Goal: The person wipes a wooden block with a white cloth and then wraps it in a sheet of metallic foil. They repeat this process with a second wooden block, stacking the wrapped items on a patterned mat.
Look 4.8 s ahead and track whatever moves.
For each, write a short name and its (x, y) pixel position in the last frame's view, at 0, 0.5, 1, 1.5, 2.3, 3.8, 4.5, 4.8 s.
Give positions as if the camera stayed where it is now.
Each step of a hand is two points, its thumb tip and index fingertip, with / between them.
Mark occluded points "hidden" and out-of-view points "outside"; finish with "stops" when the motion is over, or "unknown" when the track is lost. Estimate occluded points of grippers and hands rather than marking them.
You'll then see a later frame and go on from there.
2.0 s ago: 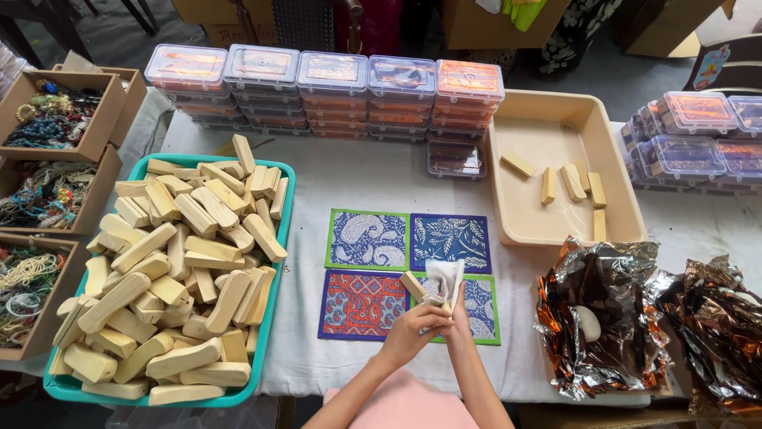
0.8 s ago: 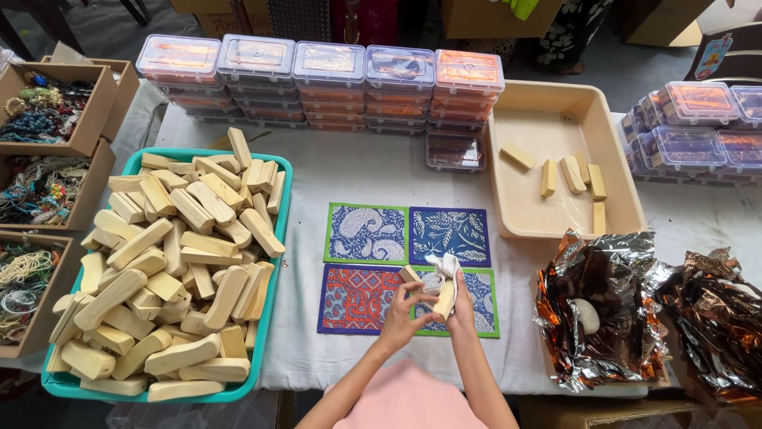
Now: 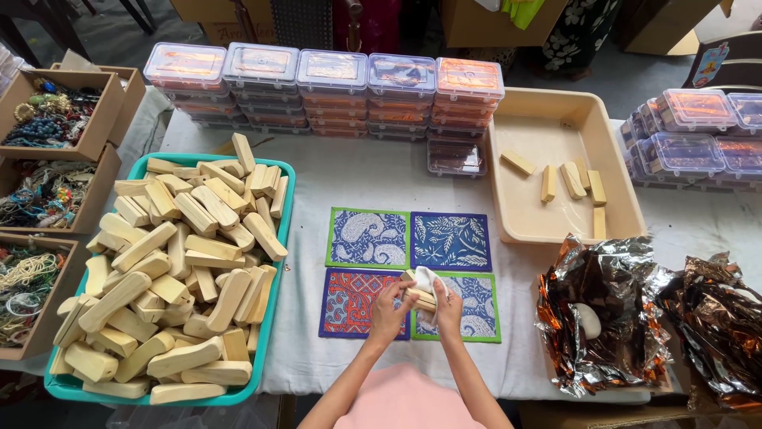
white cloth: (425, 281) (456, 292) (454, 276) (460, 285) (513, 281) stops
pale wooden block: (421, 299) (433, 310) (392, 288) (397, 276) (400, 277) (416, 284) (419, 282) (413, 282)
pale wooden block: (407, 279) (407, 279) (407, 279) (407, 279) (420, 284) (426, 285) (424, 286) (414, 287)
left hand: (418, 294)/(407, 277) (420, 327)/(417, 311) (386, 303)/(376, 297) (400, 303)/(391, 288) (394, 286)/(385, 272) (422, 301)/(410, 275) (418, 302)/(419, 271) (400, 293)/(408, 275)
right hand: (437, 280)/(426, 282) (470, 287)/(456, 282) (483, 276)/(464, 264) (488, 280)/(481, 272) (424, 291)/(431, 276) (427, 290)/(422, 283) (431, 289)/(427, 281) (456, 289)/(461, 278)

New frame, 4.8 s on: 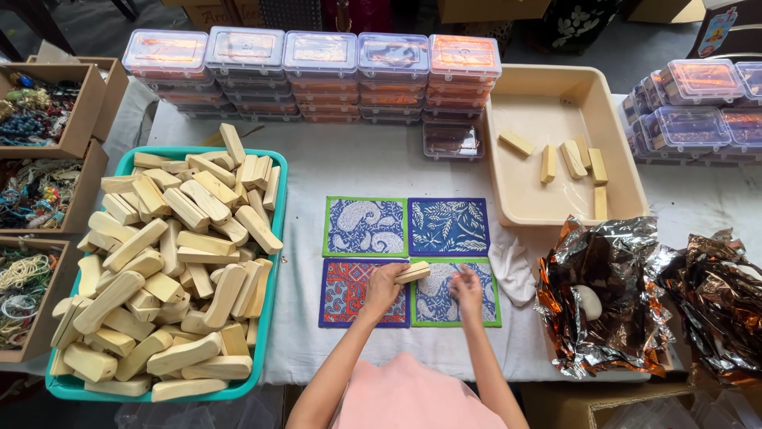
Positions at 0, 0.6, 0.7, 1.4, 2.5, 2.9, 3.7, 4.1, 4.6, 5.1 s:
left hand: (399, 282)/(407, 264) (401, 284)/(406, 263) (400, 286)/(404, 264) (397, 282)/(398, 263) (398, 278)/(395, 250) (399, 281)/(395, 255) (398, 291)/(381, 254) stops
right hand: (456, 276)/(461, 265) (422, 281)/(419, 252) (419, 283)/(410, 257) (425, 284)/(421, 262) (427, 279)/(423, 257) (428, 281)/(426, 260) (438, 289)/(467, 257) (458, 253)/(461, 244) (465, 256)/(465, 247) (602, 262)/(627, 251)

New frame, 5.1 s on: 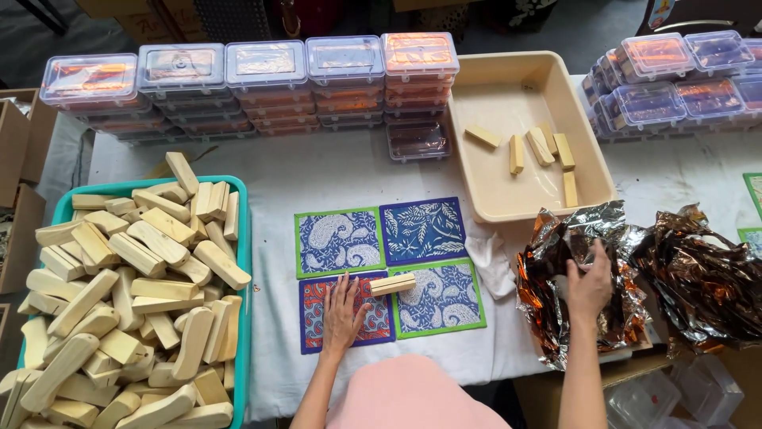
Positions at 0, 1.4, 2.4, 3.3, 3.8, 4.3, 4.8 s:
copper and silver foil sheet: (595, 229) (601, 230) (595, 201) (381, 251) (362, 239) (388, 257) (379, 264)
left hand: (371, 304)/(356, 277) (369, 300)/(359, 277) (370, 299)/(356, 274) (332, 283)/(338, 285) (379, 303)/(391, 289) (365, 290)/(341, 267) (365, 294)/(343, 279)
right hand: (576, 259)/(598, 245) (568, 260)/(596, 254) (652, 230)/(652, 233) (429, 278)/(432, 269) (407, 280)/(403, 275) (424, 275)/(418, 272) (427, 272)/(426, 274)

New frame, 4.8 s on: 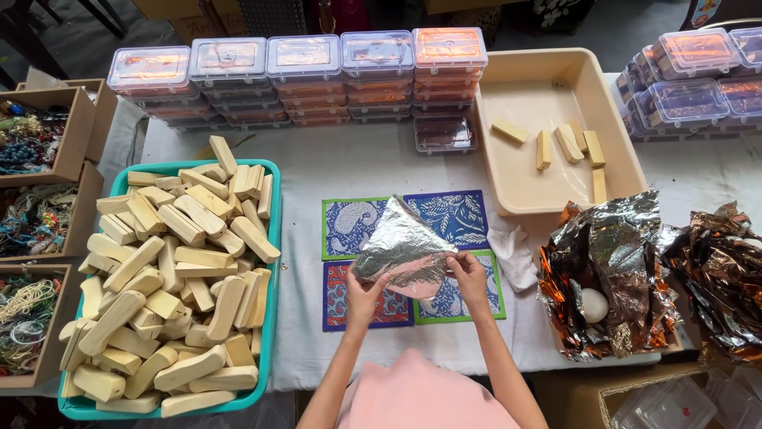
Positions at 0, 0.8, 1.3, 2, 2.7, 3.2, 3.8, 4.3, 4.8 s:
pale wooden block: hidden hidden (413, 268) (427, 273) (454, 245) (427, 265) (423, 267) (415, 273) (412, 274)
pale wooden block: hidden hidden (415, 276) (425, 278) (460, 247) (422, 271) (419, 272) (414, 279) (411, 281)
copper and silver foil sheet: (402, 248) (405, 259) (360, 234) (358, 222) (393, 257) (400, 252) stops
left hand: (388, 274)/(367, 259) (436, 320)/(429, 275) (379, 266)/(377, 249) (397, 255)/(387, 251) (423, 287)/(415, 279) (421, 300)/(418, 280) (386, 295)/(383, 278) (396, 292)/(385, 269) (398, 291)/(397, 268)
right hand: (449, 258)/(449, 260) (454, 255)/(441, 255) (428, 273)/(429, 255) (432, 289)/(436, 268) (461, 256)/(441, 247) (430, 280)/(437, 264) (426, 283)/(428, 272) (419, 288)/(421, 269) (415, 288)/(415, 264)

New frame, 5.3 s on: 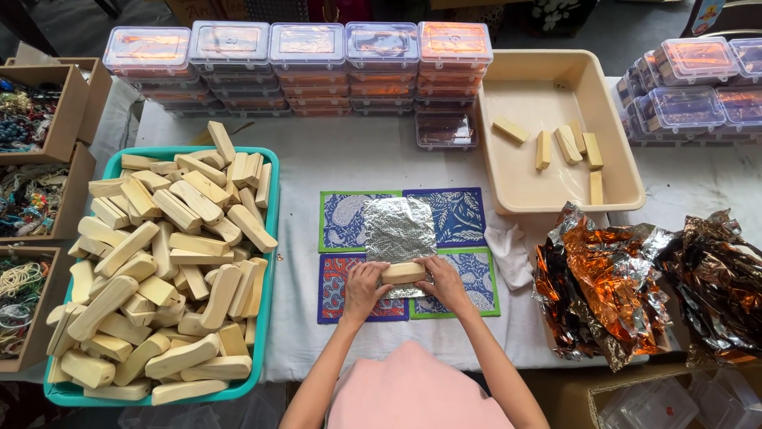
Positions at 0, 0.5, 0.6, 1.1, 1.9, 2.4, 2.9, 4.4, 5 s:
left hand: (391, 287)/(387, 263) (402, 302)/(399, 282) (402, 302)/(401, 288) (400, 288)/(396, 283) (399, 265)/(397, 259) (403, 277)/(403, 260) (400, 274)/(402, 255) (397, 279)/(398, 257) (397, 276)/(388, 257)
right hand: (416, 286)/(415, 259) (416, 286)/(417, 261) (416, 287)/(416, 261) (419, 286)/(415, 260) (414, 274)/(415, 253) (412, 270)/(413, 254) (413, 269)/(414, 252) (408, 278)/(405, 258) (406, 274)/(406, 253)

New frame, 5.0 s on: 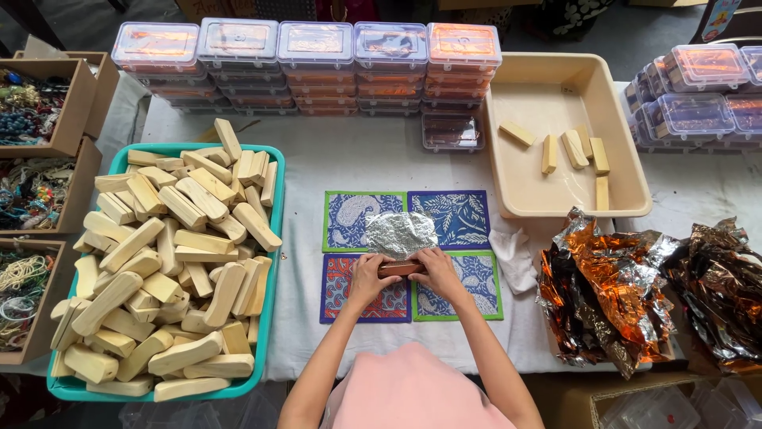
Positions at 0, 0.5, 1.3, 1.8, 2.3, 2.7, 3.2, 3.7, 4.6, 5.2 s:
copper and silver foil sheet: (400, 243) (400, 244) (398, 244) (397, 248) (398, 248) (401, 249) (398, 248) (401, 255) stops
left hand: (400, 280)/(391, 260) (398, 280)/(398, 257) (396, 278)/(395, 256) (393, 285)/(389, 258) (401, 282)/(401, 260) (398, 277)/(401, 259) (398, 266)/(399, 254) (395, 260)/(396, 254) (398, 277)/(400, 254) (401, 273)/(396, 255)

